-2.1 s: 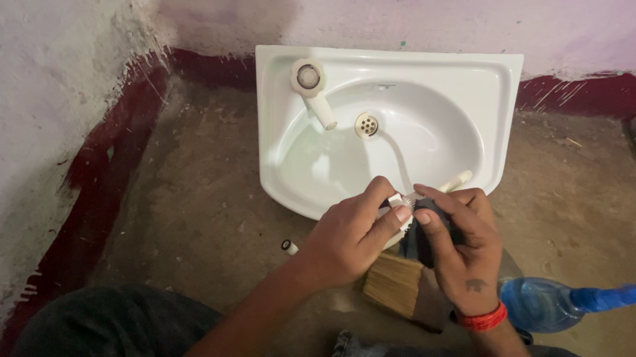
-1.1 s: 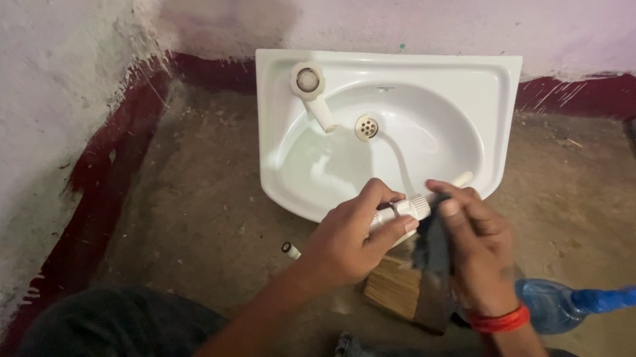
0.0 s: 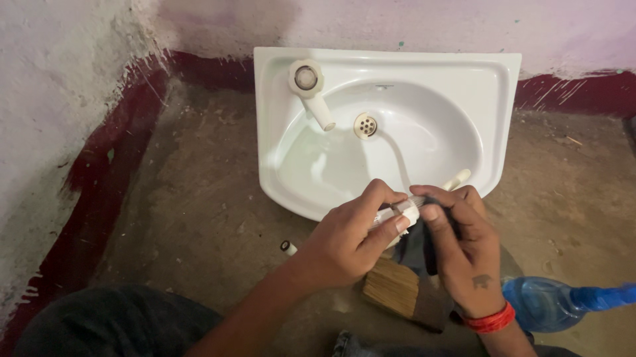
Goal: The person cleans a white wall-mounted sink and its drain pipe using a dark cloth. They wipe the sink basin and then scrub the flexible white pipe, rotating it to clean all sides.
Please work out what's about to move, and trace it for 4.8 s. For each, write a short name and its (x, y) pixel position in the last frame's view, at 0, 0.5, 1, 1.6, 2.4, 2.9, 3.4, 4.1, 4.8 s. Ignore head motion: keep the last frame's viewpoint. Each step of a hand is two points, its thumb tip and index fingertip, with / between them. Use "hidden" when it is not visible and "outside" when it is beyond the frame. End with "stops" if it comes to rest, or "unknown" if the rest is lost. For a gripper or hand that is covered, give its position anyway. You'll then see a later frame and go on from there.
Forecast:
dark cloth: (418, 244) (420, 242) (421, 242) (411, 251) (409, 253) (419, 238) (421, 237) (416, 242) (415, 244)
left hand: (404, 220)/(397, 209) (401, 219)/(396, 208) (402, 217)/(398, 211) (391, 205)/(391, 211) (401, 215)/(398, 187) (404, 217)/(397, 207) (405, 220)/(396, 212) (392, 196)/(399, 205) (399, 205)/(399, 207)
right hand: (429, 210)/(417, 193) (431, 207)/(417, 189) (434, 205)/(418, 190) (413, 228)/(414, 195) (421, 217)/(419, 191) (419, 216)/(432, 204) (432, 208)/(429, 195) (424, 211)/(423, 192) (416, 216)/(432, 207)

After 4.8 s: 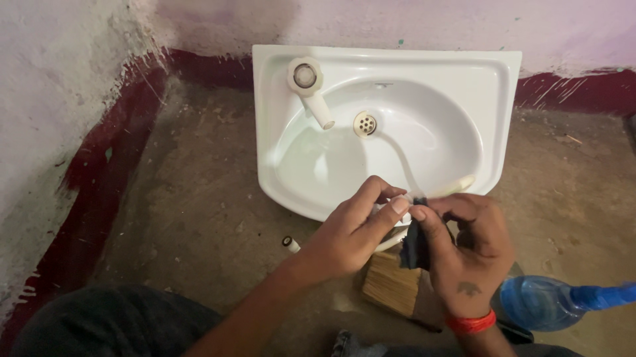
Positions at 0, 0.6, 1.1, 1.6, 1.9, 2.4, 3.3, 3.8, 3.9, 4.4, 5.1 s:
flexible white pipe with connectors: (409, 200) (404, 201) (406, 199) (419, 194) (424, 186) (393, 205) (442, 185) (436, 187) (434, 192) (440, 184) (442, 181)
dark cloth: (415, 243) (410, 247) (418, 241) (450, 229) (461, 251) (430, 226) (417, 223) (424, 227) (406, 232) (424, 228) (427, 229)
left hand: (400, 204)/(400, 206) (403, 209)/(400, 201) (409, 224)/(400, 182) (392, 203)/(393, 187) (397, 203)/(388, 185) (401, 222)/(390, 191) (395, 215)/(381, 191) (373, 185)/(372, 228) (371, 185)/(371, 228) (374, 187)/(374, 232) (375, 182)/(372, 227)
right hand: (417, 215)/(433, 206) (423, 213)/(425, 195) (424, 208)/(439, 196) (493, 195)/(485, 188) (484, 226)/(457, 212) (409, 218)/(395, 181) (403, 221)/(413, 200) (401, 223)/(416, 209) (396, 230)/(409, 214) (402, 225)/(416, 210) (403, 220)/(421, 207)

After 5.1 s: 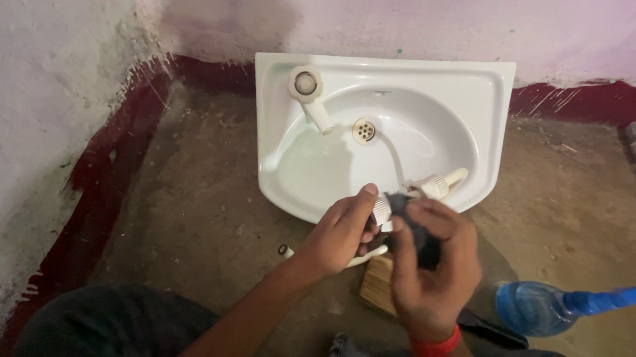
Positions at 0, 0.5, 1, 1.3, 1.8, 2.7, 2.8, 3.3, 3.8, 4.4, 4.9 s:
flexible white pipe with connectors: (433, 187) (429, 186) (431, 183) (432, 186) (440, 190) (422, 188) (421, 190) (407, 196) (410, 202) (432, 187) (394, 205)
dark cloth: (417, 234) (404, 235) (410, 232) (410, 232) (422, 241) (391, 249) (393, 248) (435, 214) (444, 222) (414, 227) (428, 222)
left hand: (369, 188)/(366, 232) (366, 188)/(372, 229) (364, 204)/(362, 233) (362, 203)/(365, 237) (381, 193)/(384, 234) (374, 185)/(385, 209) (380, 187)/(385, 209) (376, 207)/(379, 204) (387, 230)/(386, 198) (384, 222)/(378, 194) (385, 225)/(380, 195)
right hand: (395, 225)/(412, 213) (387, 223)/(401, 213) (389, 223)/(402, 213) (390, 225)/(402, 215) (397, 227)/(412, 216) (372, 231)/(381, 221) (377, 232)/(384, 222) (425, 213)/(439, 199) (426, 211)/(442, 198) (399, 222)/(403, 204) (413, 210)/(416, 193)

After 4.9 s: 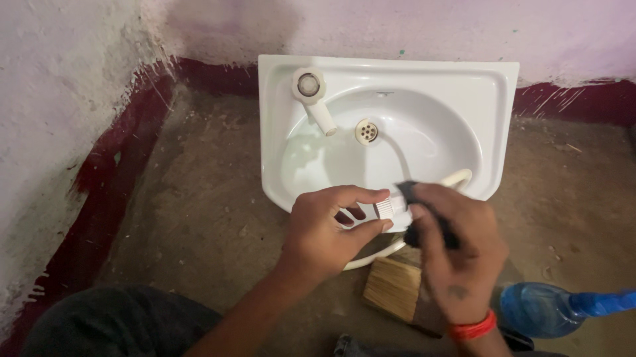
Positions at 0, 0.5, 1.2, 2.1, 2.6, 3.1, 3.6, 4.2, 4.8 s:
flexible white pipe with connectors: (399, 205) (462, 181) (456, 185) (408, 210) (421, 205) (400, 204) (398, 208) (438, 190) (427, 186)
dark cloth: (433, 222) (429, 224) (433, 227) (450, 221) (469, 220) (441, 229) (439, 230) (425, 233) (414, 233)
left hand: (390, 225)/(385, 195) (389, 216)/(375, 184) (391, 210)/(376, 191) (385, 214)/(375, 194) (397, 227)/(378, 192) (397, 221)/(387, 196) (388, 205)/(383, 210) (366, 189)/(378, 232) (361, 192)/(366, 229)
right hand: (418, 210)/(421, 193) (406, 209)/(414, 189) (411, 207)/(420, 189) (425, 210)/(440, 194) (445, 205)/(459, 189) (419, 220)/(428, 202) (415, 217)/(423, 201) (404, 220)/(410, 202) (398, 225)/(405, 211)

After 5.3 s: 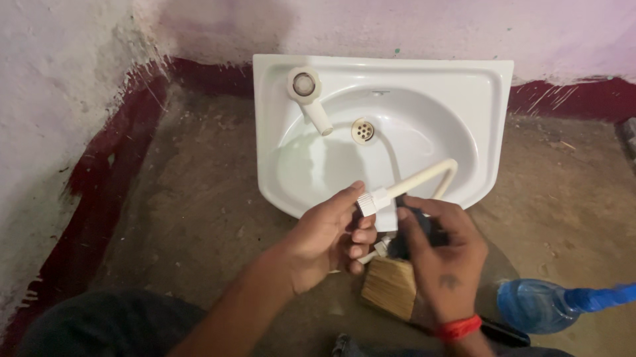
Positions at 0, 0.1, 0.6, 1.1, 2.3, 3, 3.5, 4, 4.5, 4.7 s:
flexible white pipe with connectors: (417, 179) (422, 187) (428, 187) (427, 192) (437, 192) (437, 194) (434, 194) (434, 192) (438, 204) (438, 205)
dark cloth: (419, 230) (451, 227) (416, 243) (439, 243) (440, 244) (430, 250) (434, 248) (420, 257) (410, 267) (410, 267)
left hand: (359, 184)/(361, 227) (363, 188)/(360, 227) (369, 194)/(373, 226) (367, 195)/(368, 235) (379, 199)/(390, 227) (381, 201)/(383, 232) (385, 202)/(380, 233) (389, 204)/(381, 236) (395, 207)/(390, 238) (392, 207)/(386, 239)
right hand: (408, 212)/(417, 200) (427, 208)/(436, 194) (397, 228)/(413, 219) (413, 228)/(430, 219) (420, 224)/(436, 222) (408, 232)/(414, 216) (408, 233)/(416, 221) (411, 234)/(415, 225) (418, 233)/(403, 220) (417, 235)/(402, 221)

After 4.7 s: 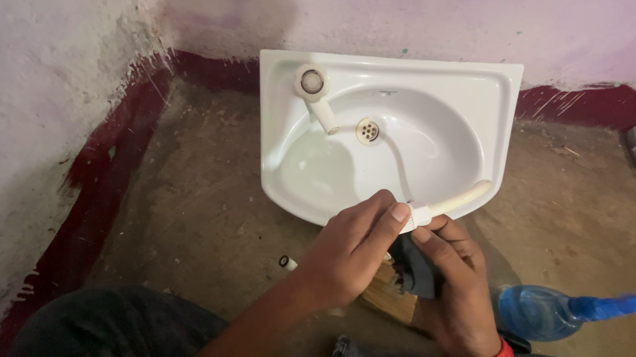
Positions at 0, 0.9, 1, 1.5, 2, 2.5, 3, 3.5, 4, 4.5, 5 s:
flexible white pipe with connectors: (447, 205) (444, 202) (441, 198) (435, 194) (418, 211) (440, 215) (431, 211) (418, 216) (415, 227) (430, 212) (409, 209)
dark cloth: (415, 268) (410, 266) (412, 262) (410, 252) (446, 241) (483, 226) (460, 232) (454, 239) (452, 242) (468, 223) (431, 226)
left hand: (400, 206)/(393, 239) (391, 200)/(396, 235) (389, 199)/(392, 233) (384, 200)/(390, 219) (397, 213)/(386, 224) (400, 245)/(383, 218) (391, 242)/(380, 209) (389, 244)/(381, 209) (389, 246)/(388, 215) (376, 238)/(369, 204) (384, 228)/(375, 215)
right hand: (423, 235)/(407, 221) (418, 238)/(404, 225) (428, 235)/(414, 220) (395, 247)/(409, 230) (439, 227)/(453, 210) (496, 206)/(502, 198) (462, 216)/(472, 200) (448, 224)/(448, 206) (446, 228)/(442, 209) (486, 200)/(476, 185) (448, 207)/(443, 190)

